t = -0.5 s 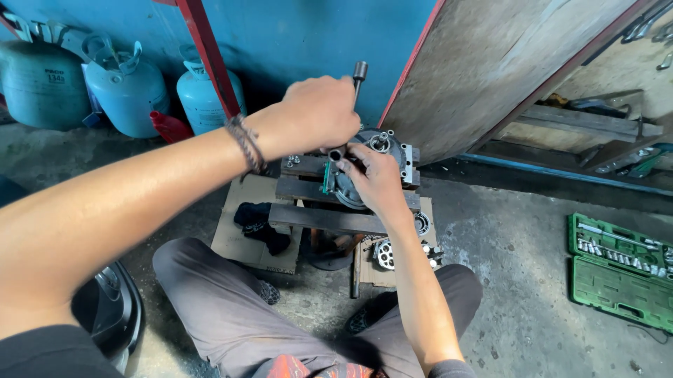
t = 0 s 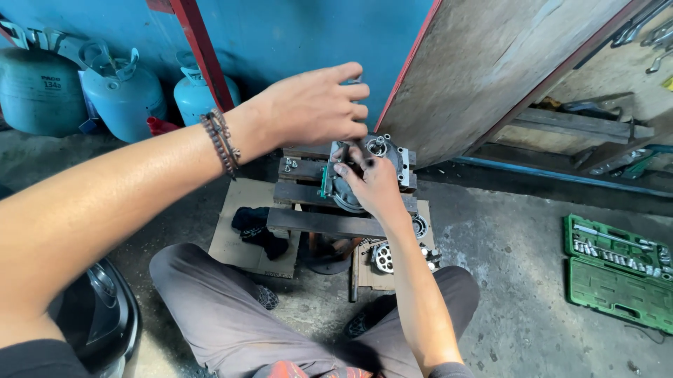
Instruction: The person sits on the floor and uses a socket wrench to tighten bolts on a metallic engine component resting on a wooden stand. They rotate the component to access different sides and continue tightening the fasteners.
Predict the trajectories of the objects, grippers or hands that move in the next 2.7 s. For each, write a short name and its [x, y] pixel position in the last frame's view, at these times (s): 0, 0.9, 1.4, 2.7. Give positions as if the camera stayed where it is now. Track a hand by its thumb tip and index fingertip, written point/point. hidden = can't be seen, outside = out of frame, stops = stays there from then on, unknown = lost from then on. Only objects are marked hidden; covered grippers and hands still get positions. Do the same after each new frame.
metal T-handle socket wrench: [351, 120] [365, 127] [350, 120] [357, 116]
left hand: [345, 126]/[345, 125] [336, 128]/[383, 135] [354, 124]/[324, 130] [353, 121]/[355, 91]

